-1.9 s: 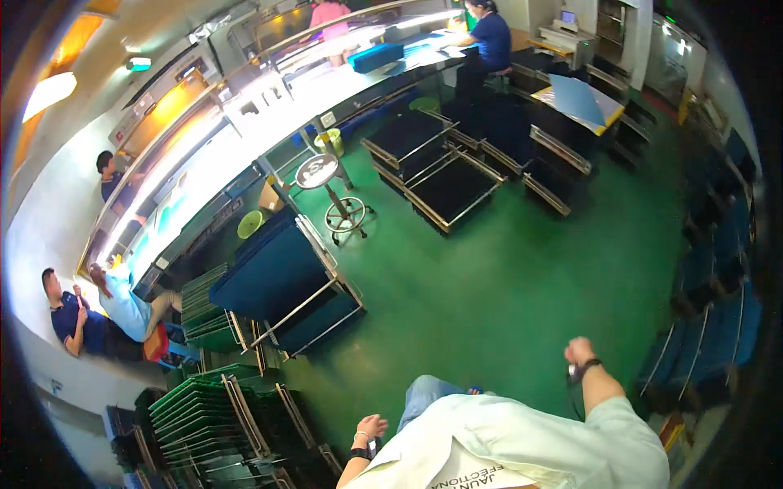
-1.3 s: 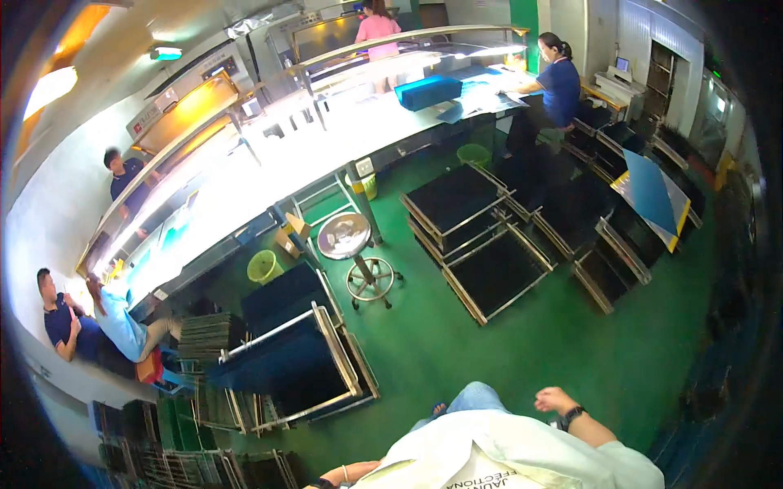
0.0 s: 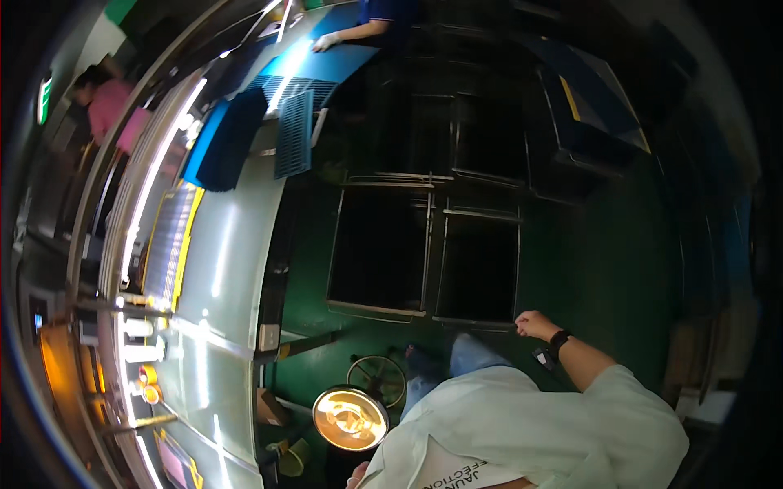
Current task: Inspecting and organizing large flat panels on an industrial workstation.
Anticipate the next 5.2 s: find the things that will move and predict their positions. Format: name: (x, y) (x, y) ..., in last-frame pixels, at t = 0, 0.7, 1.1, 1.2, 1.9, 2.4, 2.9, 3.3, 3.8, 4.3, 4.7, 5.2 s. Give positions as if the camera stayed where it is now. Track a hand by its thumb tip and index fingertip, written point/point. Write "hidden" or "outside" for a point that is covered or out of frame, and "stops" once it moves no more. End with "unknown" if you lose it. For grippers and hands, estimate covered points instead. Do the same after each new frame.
plain blue panel: hidden hidden hidden hidden hidden hidden hidden hidden hidden (457, 277) (490, 262) (383, 226)
left hand: (371, 452)/(374, 453) (356, 427)/(358, 429) (366, 427)/(368, 429) (363, 430)/(365, 431) (266, 288)/(242, 269) (273, 286)/(247, 263) (258, 286)/(236, 265) (241, 291)/(226, 268) (239, 288)/(220, 269) (240, 289)/(221, 269) (251, 287)/(233, 266) (269, 289)/(269, 278)
right hand: (517, 321)/(514, 324) (516, 325)/(514, 328) (516, 317)/(514, 320) (512, 315)/(510, 319) (476, 345)/(471, 347) (475, 364)/(475, 362) (483, 314)/(481, 317) (452, 289)/(455, 289) (451, 293)/(452, 297) (457, 287)/(460, 292) (490, 276)/(493, 287) (418, 250)/(416, 264)

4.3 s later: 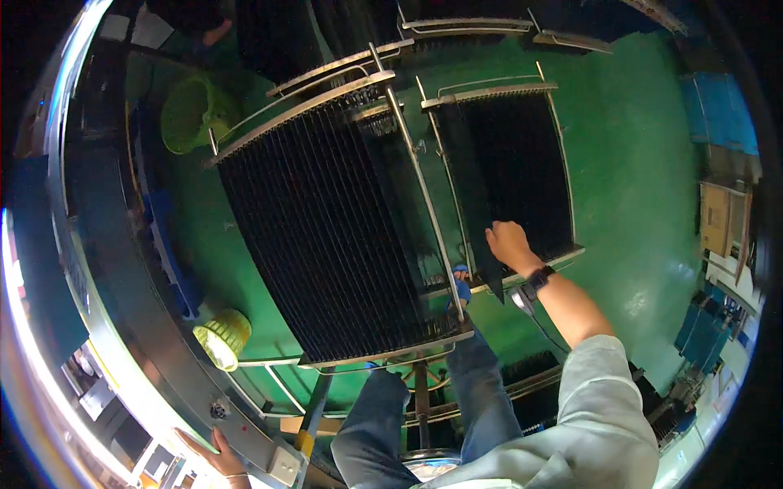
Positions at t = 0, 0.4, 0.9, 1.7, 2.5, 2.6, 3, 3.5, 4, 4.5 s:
plain blue panel: (475, 202) (556, 203) (350, 412) outside outside stops
left hand: (209, 431)/(174, 429) (217, 417)/(179, 417) (237, 430)/(222, 412) outside outside outside outside outside outside outside
right hand: (488, 230)/(495, 235) (581, 255)/(584, 270) (496, 462)/(484, 439) outside outside outside (307, 470)/(275, 464) (310, 469)/(276, 464) (284, 443)/(253, 440) (250, 405)/(238, 409)

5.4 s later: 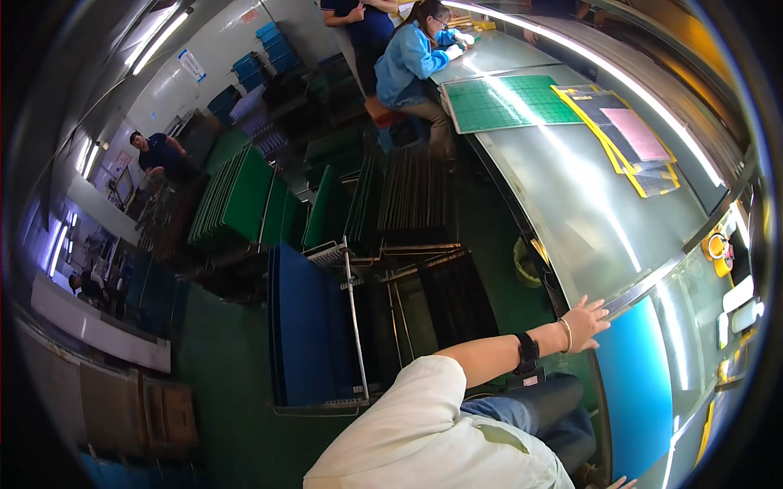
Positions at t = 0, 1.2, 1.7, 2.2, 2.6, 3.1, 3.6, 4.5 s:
left hand: (593, 349)/(606, 325) (308, 290)/(295, 282) (558, 374)/(582, 347) (581, 415)/(616, 410) (604, 392)/(626, 387) (600, 393)/(623, 394) unknown
right hand: (625, 475)/(637, 479) (621, 484)/(632, 483) outside unknown

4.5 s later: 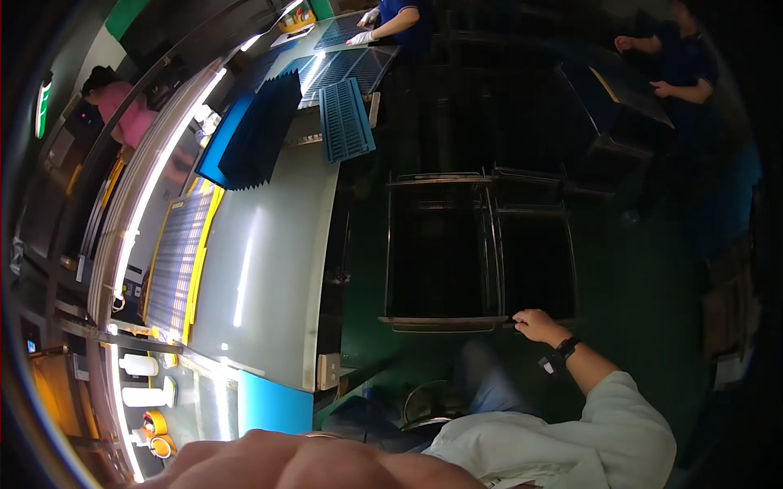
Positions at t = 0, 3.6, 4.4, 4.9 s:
right hand: (516, 325)/(514, 318) (478, 353)/(477, 346) (470, 348)/(468, 341) (462, 348)/(460, 341)

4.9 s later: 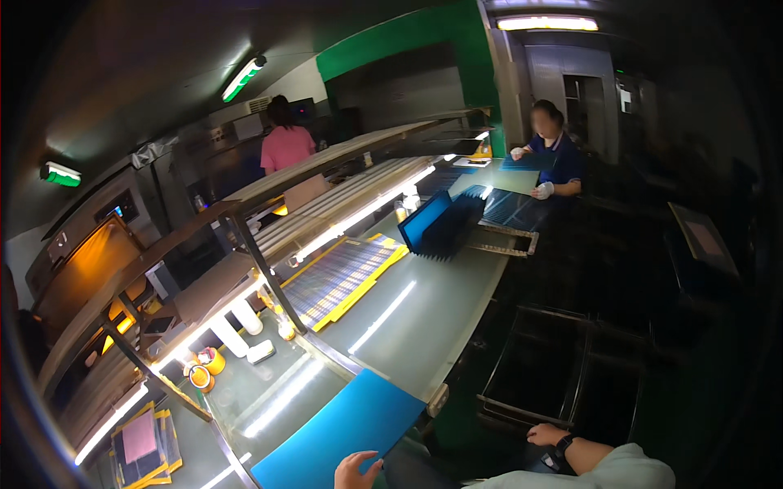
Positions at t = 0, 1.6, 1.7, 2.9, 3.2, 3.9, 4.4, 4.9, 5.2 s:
left hand: (382, 464)/(377, 456) (380, 470)/(354, 446) (381, 470)/(354, 446) (367, 471)/(350, 447) (364, 474)/(350, 447) (351, 485)/(342, 452) (344, 485)/(339, 454) (351, 480)/(342, 454) (356, 483)/(347, 458)
right hand: (527, 440)/(526, 436) (536, 452)/(536, 448) (536, 453)/(536, 448) (541, 452)/(541, 449) (542, 454)/(541, 453) (518, 440)/(519, 430) (515, 437)/(519, 434) (522, 435)/(523, 436) (521, 428)/(522, 427)

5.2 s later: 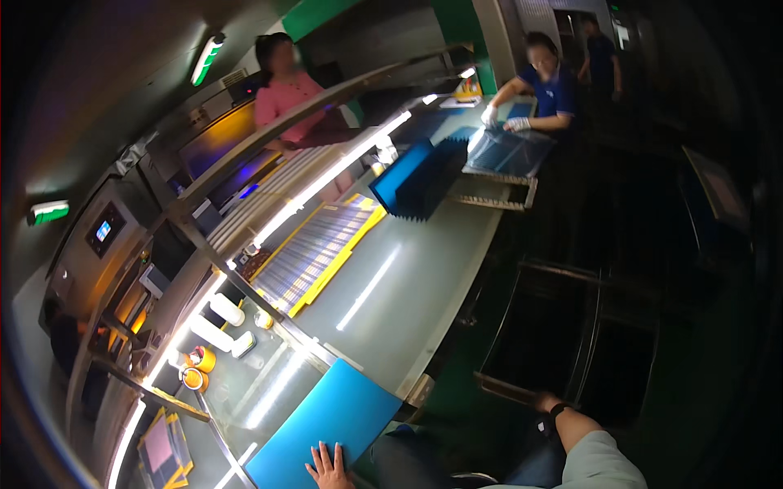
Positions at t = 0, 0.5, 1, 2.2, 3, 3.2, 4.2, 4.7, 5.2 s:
stack of blue grid-patterned circuit panels: hidden (325, 144) (325, 144) (401, 269) (425, 300) (428, 299) (406, 305) stops
teal circuit panel with black pattern: hidden hidden hidden (383, 299) (406, 325) (409, 328) (402, 329) (400, 327) (431, 292)
left hand: (348, 471)/(337, 447) (365, 464)/(354, 439) (384, 465)/(364, 440) (364, 473)/(356, 448) (357, 473)/(347, 447) (357, 469)/(347, 445) (418, 387)/(419, 381) (407, 389)/(407, 381) (394, 366)/(375, 346)
right hand: (532, 400)/(534, 399) (463, 287)/(466, 288) (335, 216)/(341, 227) (470, 316)/(463, 316) (476, 343)/(478, 355) (480, 349)/(489, 366) (479, 386)/(465, 372) (473, 377)/(459, 368) (524, 243)/(521, 249)

